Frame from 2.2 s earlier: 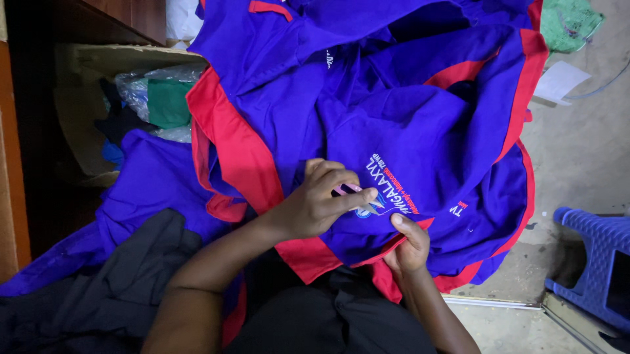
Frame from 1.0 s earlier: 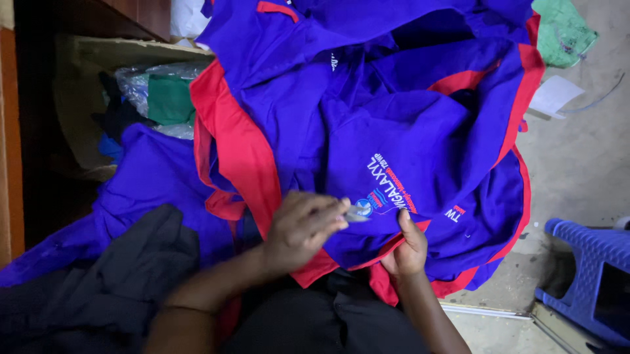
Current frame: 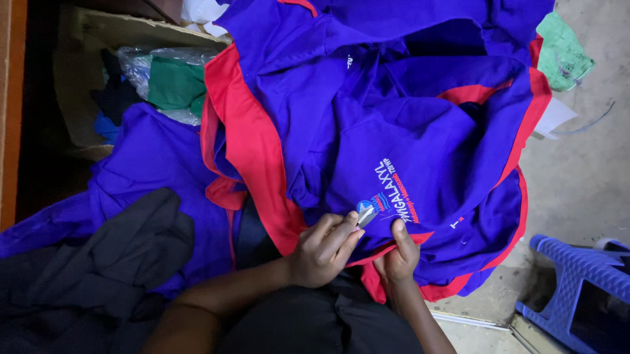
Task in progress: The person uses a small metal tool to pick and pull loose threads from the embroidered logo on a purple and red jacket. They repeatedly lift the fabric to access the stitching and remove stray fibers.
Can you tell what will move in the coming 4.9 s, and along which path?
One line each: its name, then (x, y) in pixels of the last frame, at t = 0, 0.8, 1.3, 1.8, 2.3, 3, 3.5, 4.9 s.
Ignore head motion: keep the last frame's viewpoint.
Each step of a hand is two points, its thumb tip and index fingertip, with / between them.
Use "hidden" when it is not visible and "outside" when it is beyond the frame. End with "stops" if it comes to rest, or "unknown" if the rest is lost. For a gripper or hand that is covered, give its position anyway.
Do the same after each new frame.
left hand: (362, 234)/(360, 221) (359, 239)/(358, 220) (359, 238)/(360, 219) (355, 240)/(357, 219) (352, 231)/(356, 215) (357, 230)/(355, 205) (360, 234)/(361, 208) (352, 234)/(360, 208)

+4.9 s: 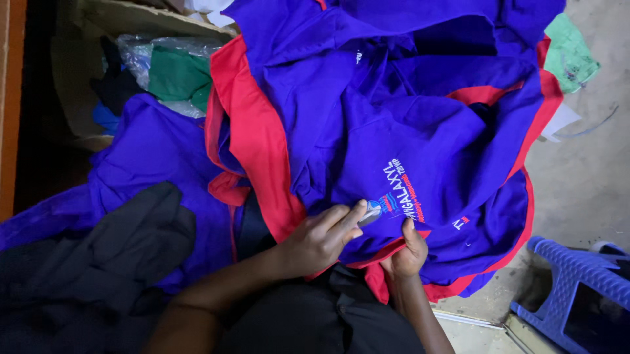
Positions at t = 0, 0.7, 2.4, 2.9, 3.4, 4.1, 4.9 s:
purple and red jacket with embroidered logo: (388, 142) (388, 140) hidden (387, 121) (384, 133) stops
pink-handled metal thread snips: (362, 219) (354, 204) hidden (387, 233) (377, 242) (384, 243) (386, 247)
small purple lighter: hidden hidden outside outside outside (351, 204) (348, 202)
left hand: (361, 235)/(370, 209) (359, 233)/(365, 193) outside outside outside/(21, 207) (357, 190)/(352, 224) (352, 196)/(346, 222)

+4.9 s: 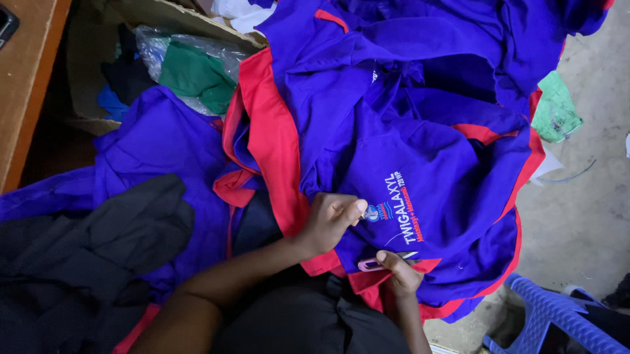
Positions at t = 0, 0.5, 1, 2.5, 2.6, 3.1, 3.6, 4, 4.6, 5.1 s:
pink-handled metal thread snips: (380, 263) (378, 261) (377, 263) (382, 254) (378, 253) (402, 250) (373, 229) (384, 218) (402, 218) (391, 237)
left hand: (364, 207)/(352, 232) (364, 205)/(344, 225) (373, 209)/(357, 228) (86, 142)/(99, 124) (306, 221)/(318, 225) (395, 271)/(405, 253) (374, 233)/(387, 223) (383, 226)/(401, 212) (398, 233)/(411, 225) (391, 250)/(403, 230)
right hand: (382, 257)/(392, 253) (380, 256)/(390, 248) (378, 259)/(382, 250) (401, 249)/(387, 254) (400, 244)/(393, 240) (420, 245)/(391, 249) (413, 234)/(399, 219) (411, 236)/(400, 221) (411, 239)/(411, 222) (414, 255)/(421, 234)

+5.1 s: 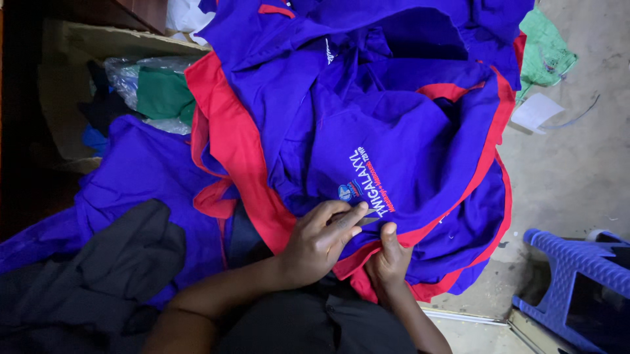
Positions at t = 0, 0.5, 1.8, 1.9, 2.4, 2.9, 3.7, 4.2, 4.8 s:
left hand: (362, 235)/(369, 213) (359, 235)/(363, 211) (362, 230)/(364, 213) (362, 228)/(366, 215) (365, 238)/(365, 218) (367, 239)/(363, 218) (362, 238)/(363, 219) (359, 235)/(364, 220) (358, 221)/(362, 202)
right hand: (399, 233)/(402, 211) (396, 235)/(398, 214) (397, 232)/(400, 212) (394, 236)/(399, 216) (393, 237)/(397, 218) (387, 234)/(382, 223) (386, 235)/(379, 226) (383, 234)/(399, 213) (373, 239)/(370, 212)

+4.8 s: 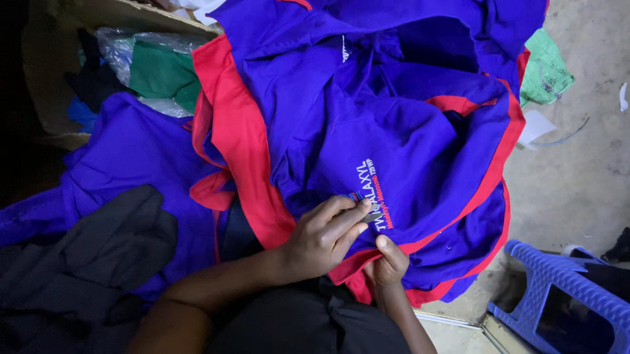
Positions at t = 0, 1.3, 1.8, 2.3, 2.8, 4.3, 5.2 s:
pink-handled metal thread snips: (364, 218) (364, 213) (367, 215) (365, 214) (362, 216) (349, 178) (363, 181)
left hand: (369, 229)/(374, 209) (367, 226)/(374, 209) (369, 223)/(375, 212) (366, 222)/(375, 208) (365, 228)/(372, 206) (351, 190)/(358, 172) (362, 189)/(375, 175)
right hand: (376, 244)/(376, 218) (379, 244)/(372, 215) (379, 244)/(373, 215) (381, 244)/(369, 217) (379, 246)/(373, 213) (393, 232)/(380, 213) (371, 224)/(362, 220)

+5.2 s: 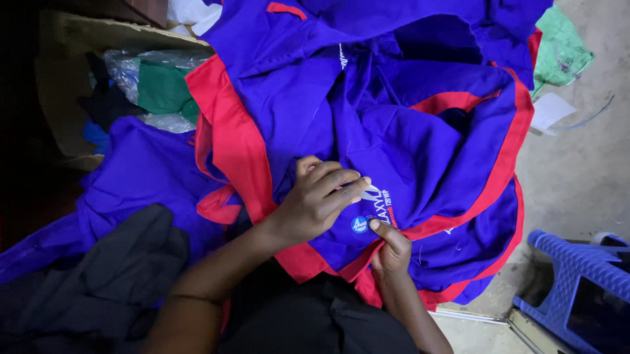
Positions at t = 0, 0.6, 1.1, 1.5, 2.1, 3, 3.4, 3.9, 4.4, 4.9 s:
pink-handled metal thread snips: (360, 193) (357, 188) (360, 185) (361, 183) (363, 184) (369, 212) (370, 211) (373, 207) (373, 206) (365, 193)
left hand: (360, 201)/(371, 186) (359, 198)/(369, 188) (361, 197)/(371, 188) (361, 192)/(368, 187) (360, 192)/(364, 189) (372, 222)/(374, 203) (373, 222)/(375, 203) (374, 217)/(378, 200) (374, 217)/(381, 202) (364, 207)/(368, 187)
right hand: (377, 230)/(368, 227) (378, 234)/(369, 230) (377, 234)/(364, 224) (376, 233)/(363, 218) (376, 235)/(366, 219) (391, 220)/(375, 213) (388, 224)/(373, 219) (390, 223)/(373, 216) (387, 225)/(373, 211) (402, 223)/(380, 206)

